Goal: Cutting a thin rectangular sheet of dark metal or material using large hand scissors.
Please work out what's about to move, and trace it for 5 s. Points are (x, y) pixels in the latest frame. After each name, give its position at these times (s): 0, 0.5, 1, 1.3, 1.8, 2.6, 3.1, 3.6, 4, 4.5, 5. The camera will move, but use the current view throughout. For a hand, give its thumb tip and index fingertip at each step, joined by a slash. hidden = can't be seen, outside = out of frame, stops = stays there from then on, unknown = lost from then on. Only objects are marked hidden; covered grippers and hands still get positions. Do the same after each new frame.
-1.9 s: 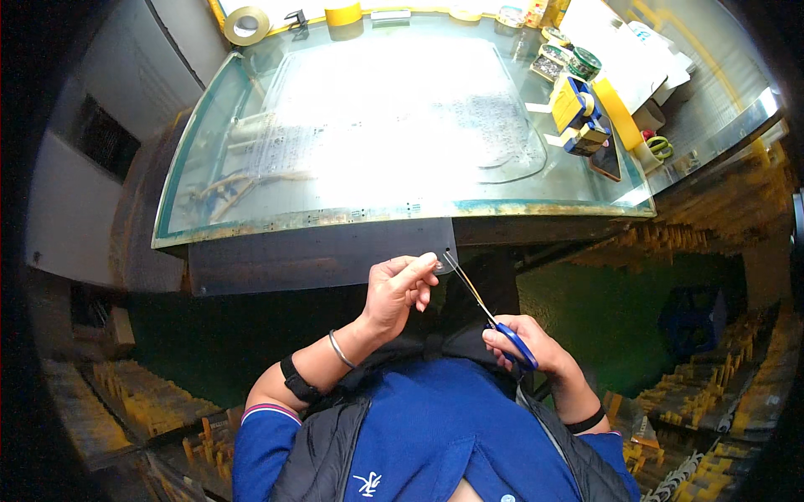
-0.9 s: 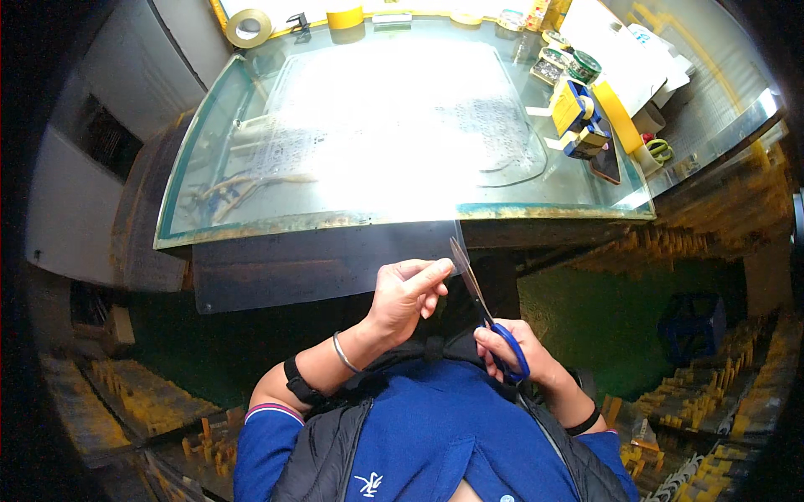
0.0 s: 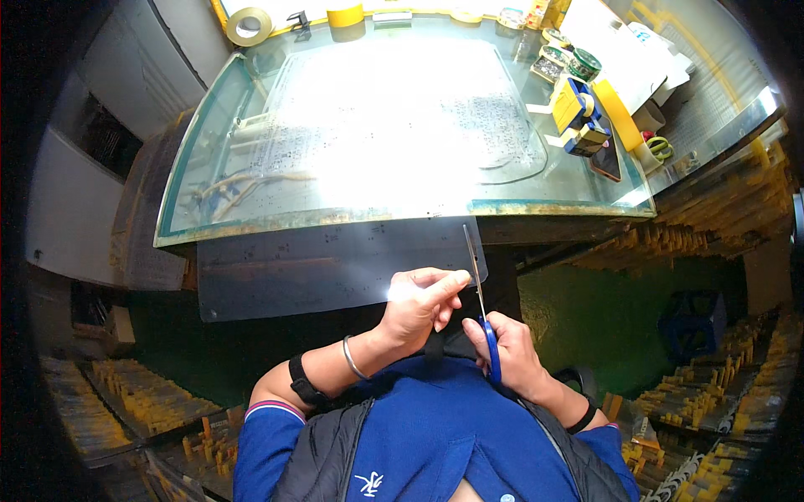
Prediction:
blue-handled scissors: (484, 310) (488, 302) (493, 294) (492, 293) (495, 287) (497, 282) (506, 281) (506, 284) (544, 284) (545, 194) (623, 245)
thin translucent printed sheet: (354, 206) (361, 211) (366, 214) (366, 215) (370, 214) (375, 209) (380, 202) (387, 203) (365, 184) (367, 191) (353, 155)
left hand: (461, 274)/(465, 282) (474, 289)/(478, 298) (481, 302)/(483, 314) (483, 304)/(485, 317) (488, 310)/(490, 321) (493, 308)/(497, 322) (495, 307)/(502, 321) (496, 308)/(508, 319) (466, 288)/(472, 298) (423, 322)/(426, 332) (206, 245)/(227, 242)
right hand: (467, 326)/(486, 347) (472, 316)/(487, 331) (482, 311)/(486, 321) (478, 310)/(488, 323) (477, 294)/(487, 313) (478, 291)/(493, 306) (489, 287)/(498, 308) (487, 291)/(498, 307) (522, 291)/(516, 299) (523, 201)/(543, 199) (599, 238)/(602, 246)

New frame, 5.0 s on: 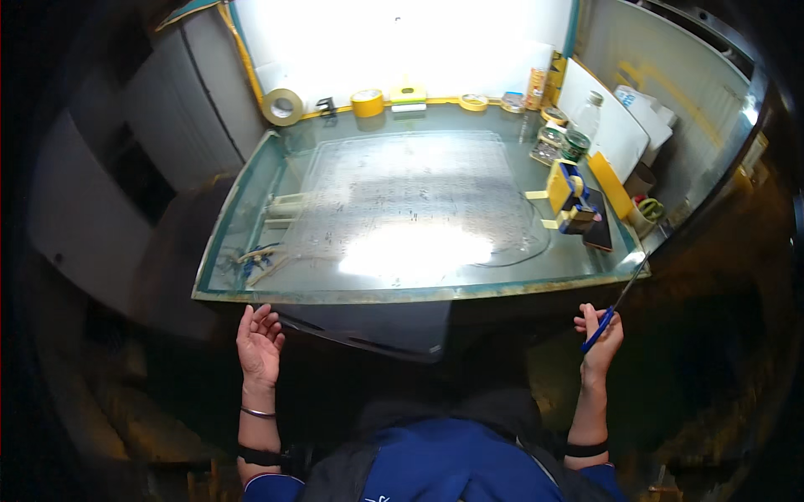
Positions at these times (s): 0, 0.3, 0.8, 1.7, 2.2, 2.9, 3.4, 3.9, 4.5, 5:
blue-handled scissors: (614, 309) (578, 301) (530, 304) (496, 363) (495, 362) (489, 377) (488, 371) (489, 371) (491, 367) (491, 363)
thin translucent printed sheet: (377, 245) (393, 222) (377, 242) (386, 258) (391, 261) (387, 273) (380, 277) (379, 289) (381, 296) (382, 299)
left hand: (246, 308)/(265, 309) (300, 326)/(302, 320) (256, 315)/(256, 300) (467, 320)/(474, 321) (470, 322)/(476, 320) (472, 330)/(478, 328) (468, 339)/(475, 337) (470, 356)/(476, 353) (471, 373)/(477, 368) (474, 381)/(479, 376)
right hand: (592, 306)/(595, 312) (553, 307)/(560, 312) (504, 317)/(512, 321) (517, 367)/(476, 405) (512, 367)/(481, 403) (478, 386)/(478, 407) (474, 383)/(479, 400) (476, 379)/(482, 401) (479, 375)/(480, 395) (479, 369)/(478, 392)

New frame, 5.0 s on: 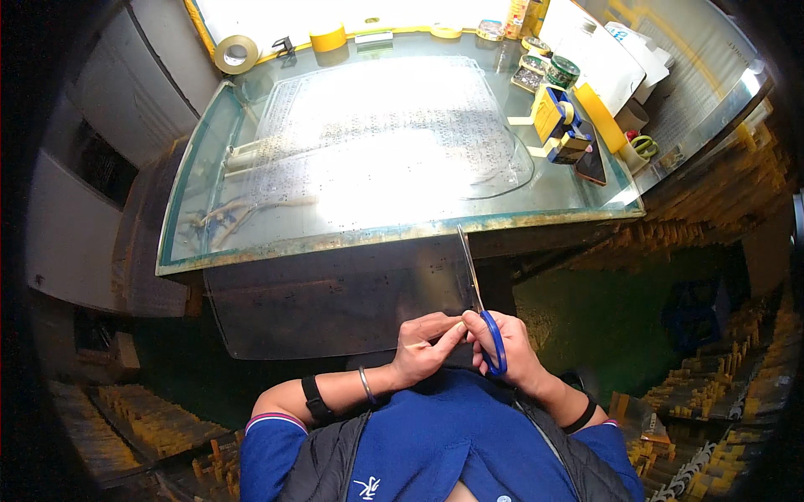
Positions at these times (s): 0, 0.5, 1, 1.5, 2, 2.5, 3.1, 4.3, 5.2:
blue-handled scissors: (481, 307) (492, 310) (478, 318) (473, 311) (473, 328) (476, 322) (479, 314) (483, 304) (488, 189)
thin translucent printed sheet: (352, 241) (336, 213) (331, 210) (333, 211) (339, 223) (346, 229) (351, 238) (356, 243) (353, 219)
left hand: (463, 328)/(467, 322) (436, 286)/(443, 285) (416, 265)/(425, 277) (428, 272)/(433, 283) (441, 274)/(445, 286) (451, 284)/(455, 295) (463, 304)/(467, 315) (476, 324)/(479, 337) (427, 335)/(429, 343)
right hand: (468, 315)/(468, 341) (477, 322)/(485, 343) (471, 337)/(481, 350) (477, 335)/(484, 356) (458, 340)/(477, 361) (460, 334)/(482, 348) (465, 327)/(481, 337) (465, 310)/(481, 325) (483, 207)/(487, 183)

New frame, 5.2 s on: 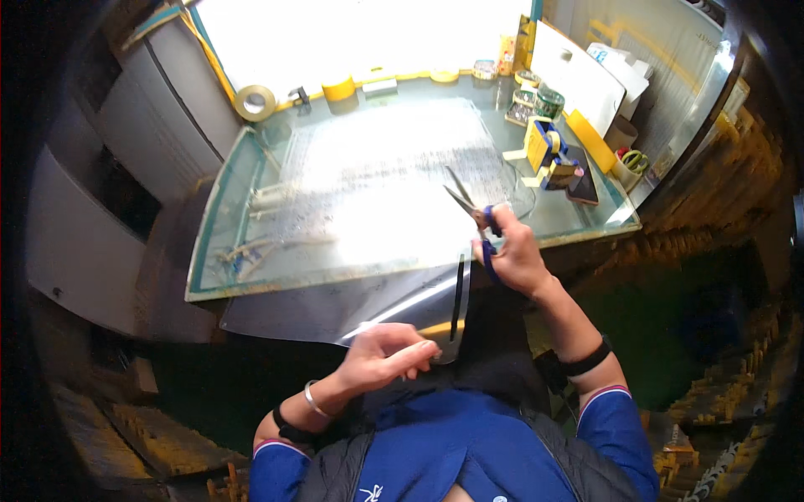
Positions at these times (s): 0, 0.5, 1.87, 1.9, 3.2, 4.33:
blue-handled scissors: (481, 220) (461, 272) (489, 326) (489, 324) (482, 337) (486, 323)
thin translucent printed sheet: (364, 251) (334, 228) (370, 239) (370, 238) (359, 256) (364, 269)
left hand: (430, 348)/(433, 356) (359, 115)/(369, 130) (456, 290)/(461, 287) (456, 291)/(461, 288) (458, 312)/(464, 310) (470, 344)/(478, 342)
right hand: (478, 237)/(479, 215) (429, 311)/(437, 304) (508, 327)/(478, 371) (508, 326)/(478, 370) (470, 348)/(477, 367) (476, 333)/(475, 356)

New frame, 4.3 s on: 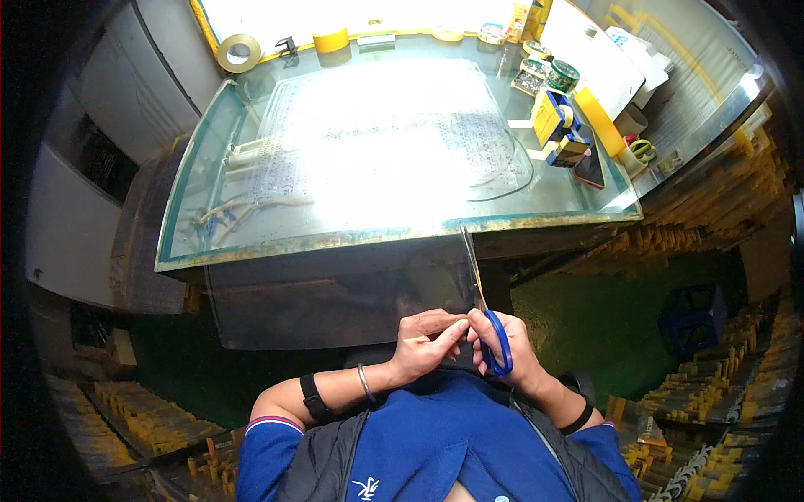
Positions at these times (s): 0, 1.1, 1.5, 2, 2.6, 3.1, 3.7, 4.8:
blue-handled scissors: (484, 305) (480, 319) (474, 316) (472, 328) (471, 324) (473, 313) (479, 305) (480, 304)
thin translucent printed sheet: (349, 236) (334, 213) (336, 213) (339, 217) (342, 225) (348, 233) stops
left hand: (463, 325)/(471, 322) (418, 271)/(429, 281) (426, 276)/(432, 283) (435, 278)/(437, 286) (446, 288)/(449, 296) (456, 302)/(461, 315) (468, 316)/(473, 330) (462, 303)/(472, 316)
right hand: (473, 315)/(469, 339) (474, 337)/(485, 352) (476, 337)/(488, 357) (460, 343)/(478, 359) (456, 337)/(477, 352) (458, 327)/(473, 338) (465, 316)/(474, 323) (465, 320)/(478, 335)

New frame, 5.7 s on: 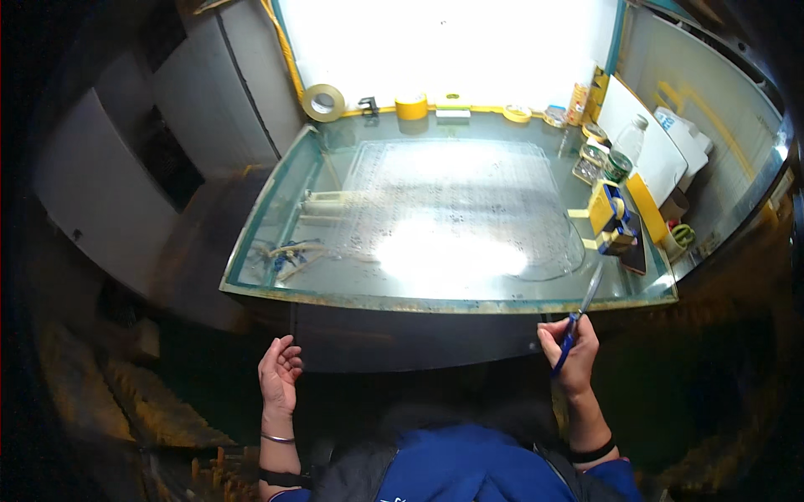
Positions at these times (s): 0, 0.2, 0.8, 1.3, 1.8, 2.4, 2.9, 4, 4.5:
blue-handled scissors: (580, 314) (584, 328) (596, 286) (560, 263) (590, 252) (597, 245) (593, 247) (588, 248) (579, 255)
thin translucent printed sheet: (425, 270) (430, 269) (442, 203) (443, 212) (435, 208) stops
thin translucent printed sheet: (216, 238) (216, 238) (216, 238) (216, 238) (216, 238) (219, 259) (218, 260) (228, 243) (228, 244)
left hand: (274, 342)/(287, 338) (309, 346)/(314, 341) (320, 270)/(318, 258) (412, 272)/(394, 240) (299, 252)/(277, 234) (250, 308)/(241, 307) (247, 308)/(241, 312) (197, 260)/(198, 265) (276, 294)/(272, 291)
right hand: (544, 330)/(556, 329) (549, 337)/(563, 335) (569, 301)/(580, 296) (550, 282)/(564, 277) (570, 245)/(569, 247) (576, 243)/(577, 244) (572, 246)/(575, 250) (567, 249)/(568, 255) (559, 251)/(562, 255)

